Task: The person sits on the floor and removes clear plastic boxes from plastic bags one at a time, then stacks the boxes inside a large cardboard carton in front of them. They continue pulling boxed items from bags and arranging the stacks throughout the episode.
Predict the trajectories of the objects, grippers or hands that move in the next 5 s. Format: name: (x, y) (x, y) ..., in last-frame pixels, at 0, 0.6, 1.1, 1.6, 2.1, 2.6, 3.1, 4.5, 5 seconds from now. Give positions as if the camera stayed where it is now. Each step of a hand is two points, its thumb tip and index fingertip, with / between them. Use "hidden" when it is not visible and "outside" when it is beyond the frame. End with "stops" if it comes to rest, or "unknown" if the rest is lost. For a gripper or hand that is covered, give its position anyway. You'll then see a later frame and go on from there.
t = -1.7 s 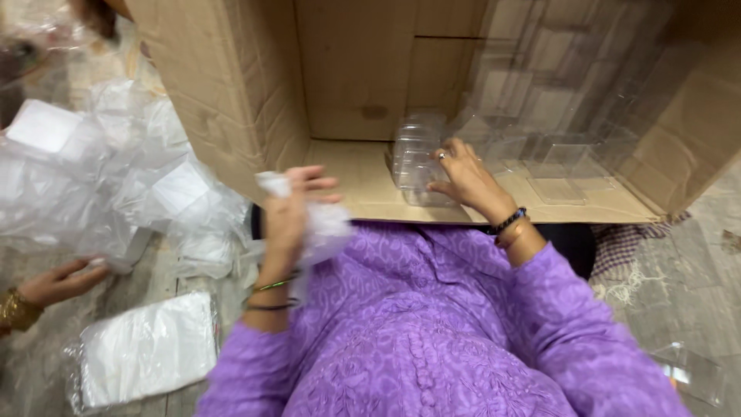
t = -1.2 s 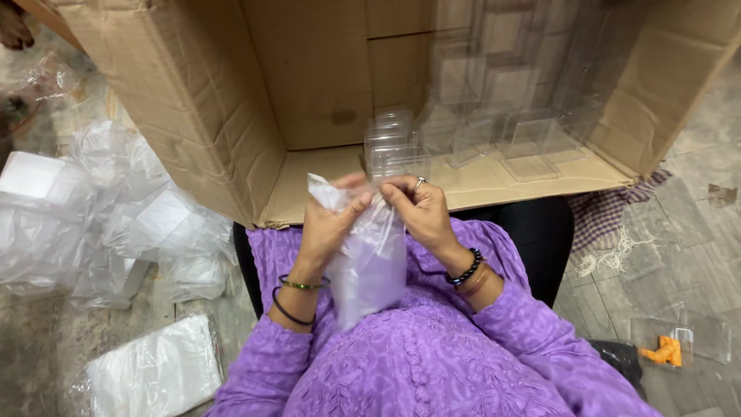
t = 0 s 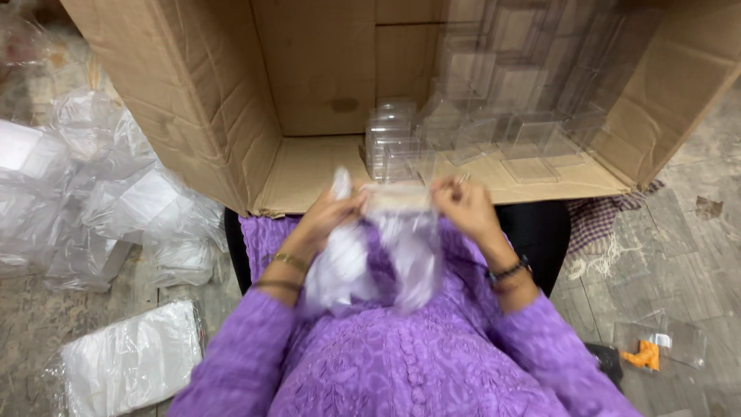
bunch of thin plastic bags: (339, 264) (364, 251) (293, 310) (212, 274) (191, 267) (349, 245) (344, 262) (339, 253) (356, 242)
clear plastic box: (406, 167) (377, 181) (325, 280) (155, 208) (160, 198) (182, 209) stops
thin plastic bag: (408, 243) (369, 181) (329, 281) (155, 208) (160, 198) (169, 206) stops
clear plastic box: hidden hidden (470, 73) (465, 76) (398, 166) (357, 203) (361, 203) (404, 163) (397, 164)
left hand: (360, 194)/(365, 193) (362, 186)/(367, 179) (279, 270)/(302, 267) (170, 221)/(168, 227) (153, 211)/(137, 222) (359, 209)/(345, 167) (365, 224)/(344, 170) (336, 181)/(350, 186) (331, 168)/(356, 162)
right hand: (438, 192)/(434, 189) (420, 176)/(410, 174) (358, 196)/(361, 191) (468, 105)/(468, 52) (399, 175)/(402, 138) (369, 198)/(375, 169) (375, 239)/(382, 180) (405, 193)/(412, 154) (375, 238)/(381, 191)

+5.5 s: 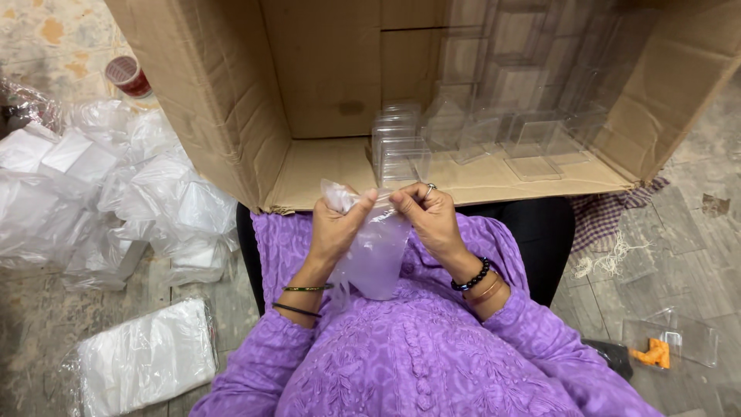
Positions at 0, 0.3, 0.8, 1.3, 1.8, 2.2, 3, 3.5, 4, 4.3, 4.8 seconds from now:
bunch of thin plastic bags: (370, 249) (373, 252) (372, 257) (376, 260) (351, 253) (387, 244) (253, 305) (192, 254) (345, 220) (358, 253) (354, 253)
clear plastic box: (404, 163) (404, 163) (404, 163) (404, 163) (404, 163) (389, 163) (197, 199) (155, 203) (140, 209) stops
thin plastic bag: hidden hidden hidden hidden (393, 215) (383, 159) (198, 200) (155, 203) (140, 209) stops
left hand: (373, 192)/(364, 205) (377, 201)/(379, 206) (377, 201)/(377, 206) (381, 198)/(391, 218) (373, 168)/(377, 167) (385, 181)/(386, 173) (198, 233)/(207, 226) (169, 186)/(137, 200) (310, 161)/(320, 136) (343, 173)/(365, 161) (334, 174)/(358, 176)
right hand: (397, 197)/(393, 199) (399, 198)/(395, 200) (399, 207)/(396, 207) (403, 201)/(400, 205) (437, 170)/(436, 172) (433, 156)/(433, 175) (380, 161)/(385, 151) (412, 162)/(420, 134) (363, 197)/(364, 180) (382, 215)/(377, 186) (397, 180)/(392, 186)

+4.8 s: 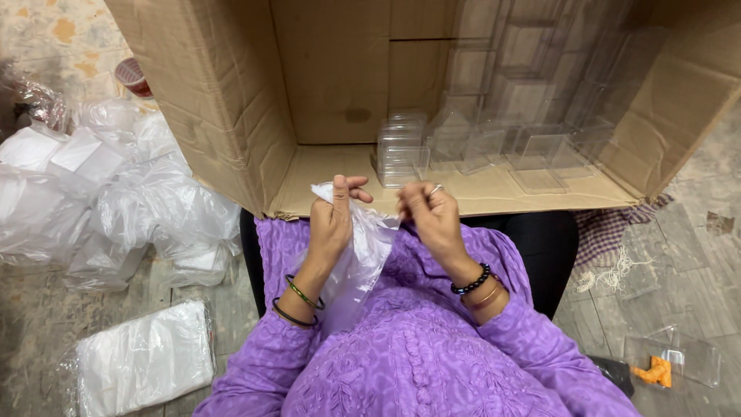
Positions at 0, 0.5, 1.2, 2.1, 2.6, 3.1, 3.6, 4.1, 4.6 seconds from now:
bunch of thin plastic bags: (357, 261) (362, 261) (367, 259) (371, 224) (333, 254) (274, 337) (171, 294) (157, 282) (89, 297)
clear plastic box: (402, 164) (402, 164) (402, 164) (402, 164) (378, 187) (378, 282) (149, 208) (126, 214) (126, 214)
thin plastic bag: hidden hidden hidden (387, 168) (365, 186) (372, 282) (149, 208) (140, 225) (124, 214)
clear plastic box: (446, 145) (446, 145) (446, 145) (446, 145) (446, 145) (446, 145) (452, 149) (456, 153) (402, 170)
left hand: (339, 181)/(363, 183) (375, 208)/(380, 195) (383, 209)/(382, 208) (379, 161)/(378, 156) (362, 197)/(365, 187) (333, 301)/(345, 281) (172, 240)/(166, 259) (140, 267)/(128, 278) (92, 275)/(85, 279)
right hand: (402, 188)/(397, 194) (404, 199)/(400, 197) (404, 201)/(404, 208) (429, 144)/(428, 154) (417, 170)/(411, 175) (345, 228)/(349, 221) (445, 136)/(461, 109) (456, 103)/(477, 77) (413, 138)/(432, 122)

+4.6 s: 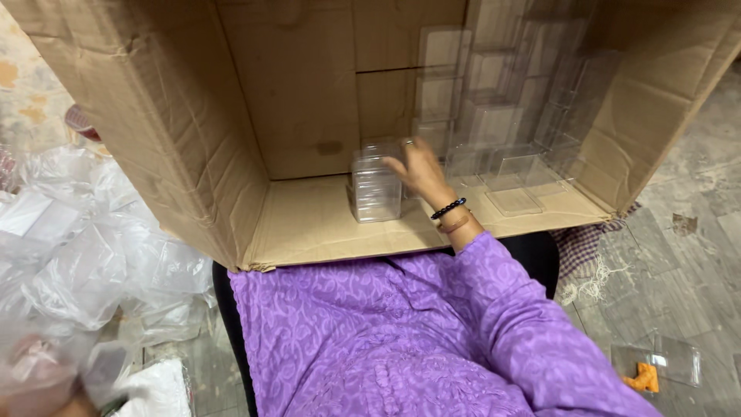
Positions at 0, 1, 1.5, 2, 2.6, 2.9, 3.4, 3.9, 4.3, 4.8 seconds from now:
bunch of thin plastic bags: (46, 365) (375, 222) (341, 278) (327, 309) (341, 322) (337, 331) (305, 333) (307, 314) (310, 287) (337, 268)
clear plastic box: (469, 166) (441, 193) (394, 283) (366, 252) (371, 252) (373, 255) (359, 289) (365, 267) (375, 203) (379, 210)
clear plastic lid: hidden (498, 185) (407, 258) (377, 245) (383, 246) (384, 249) hidden hidden hidden hidden
left hand: (48, 340)/(40, 345) (443, 183)/(439, 190) (386, 245)/(412, 245) (348, 263)/(364, 240) (379, 300)/(364, 231) (379, 299)/(365, 229) (344, 282)/(360, 279) (331, 271)/(349, 248) (314, 229)/(330, 212) (295, 212)/(317, 192)
right hand: (385, 160)/(403, 143) (520, 192)/(524, 184) (432, 237)/(426, 233) (373, 304)/(394, 274) (382, 296)/(389, 230) (385, 300)/(392, 232) (379, 339)/(374, 255) (376, 293)/(372, 237) (373, 233)/(375, 200) (375, 271)/(368, 261)

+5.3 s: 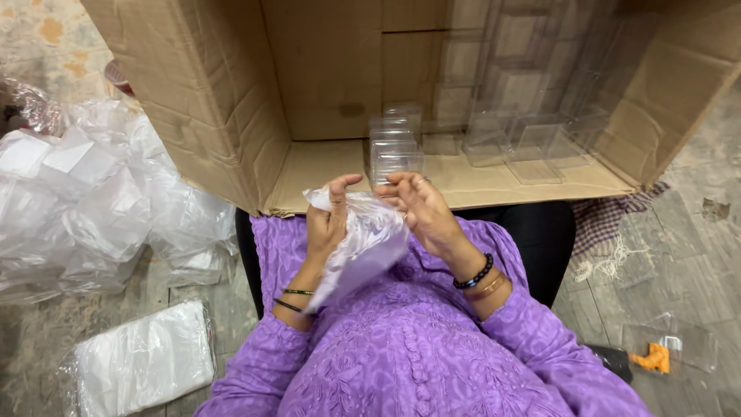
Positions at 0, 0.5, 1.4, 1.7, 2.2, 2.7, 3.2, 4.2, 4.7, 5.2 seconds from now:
bunch of thin plastic bags: (359, 243) (364, 247) (367, 247) (365, 250) (332, 260) (366, 242) (336, 295) (145, 268) (349, 247) (347, 270)
clear plastic box: (398, 170) (398, 170) (398, 170) (398, 170) (398, 170) (394, 183) (359, 271) (113, 187) (137, 192) hidden
thin plastic bag: hidden hidden hidden hidden (385, 262) (387, 194) (360, 259) (113, 186) (137, 192) hidden
clear plastic box: hidden hidden hidden hidden hidden hidden (442, 139) (447, 168) (380, 202) (348, 207)
left hand: (339, 186)/(358, 179) (382, 204)/(377, 195) (386, 204)/(376, 207) (379, 201)/(378, 212) (349, 205)/(350, 205) (363, 168)/(372, 179) (338, 237)/(359, 241) (119, 206)/(98, 218) (333, 179)/(361, 162) (340, 195)/(348, 179)
right hand: (402, 187)/(390, 182) (390, 216)/(395, 207) (406, 199)/(403, 199) (400, 201)/(398, 206) (428, 209)/(426, 204) (418, 163)/(418, 178) (368, 203)/(358, 209) (451, 173)/(451, 165) (433, 181)/(427, 168) (457, 160)/(464, 158)

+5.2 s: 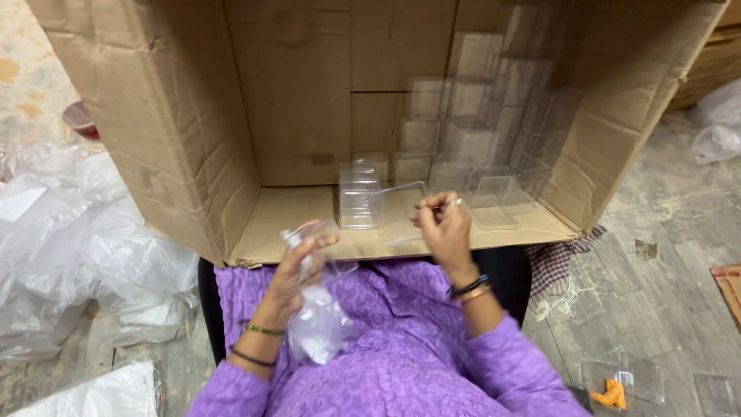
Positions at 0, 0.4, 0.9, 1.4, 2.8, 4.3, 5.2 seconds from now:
bunch of thin plastic bags: (316, 319) (335, 307) (328, 296) (322, 320) (344, 272) (355, 289) (347, 298)
clear plastic box: (318, 255) (351, 248) (345, 249) (344, 268) (365, 218) stops
clear plastic lid: (401, 213) (366, 240) (361, 245) (356, 265) hidden hidden hidden
left hand: (311, 242)/(318, 225) (313, 246)/(335, 216) (350, 271)/(340, 218) (338, 259)/(353, 236) (313, 220)/(336, 196) (352, 241)/(349, 238) (352, 244)/(354, 260)
right hand: (422, 208)/(429, 206) (354, 269)/(361, 229) (357, 284)/(371, 233) (358, 308)/(357, 245) (353, 276)/(356, 246) (374, 235)/(374, 237) (374, 243)/(371, 251)

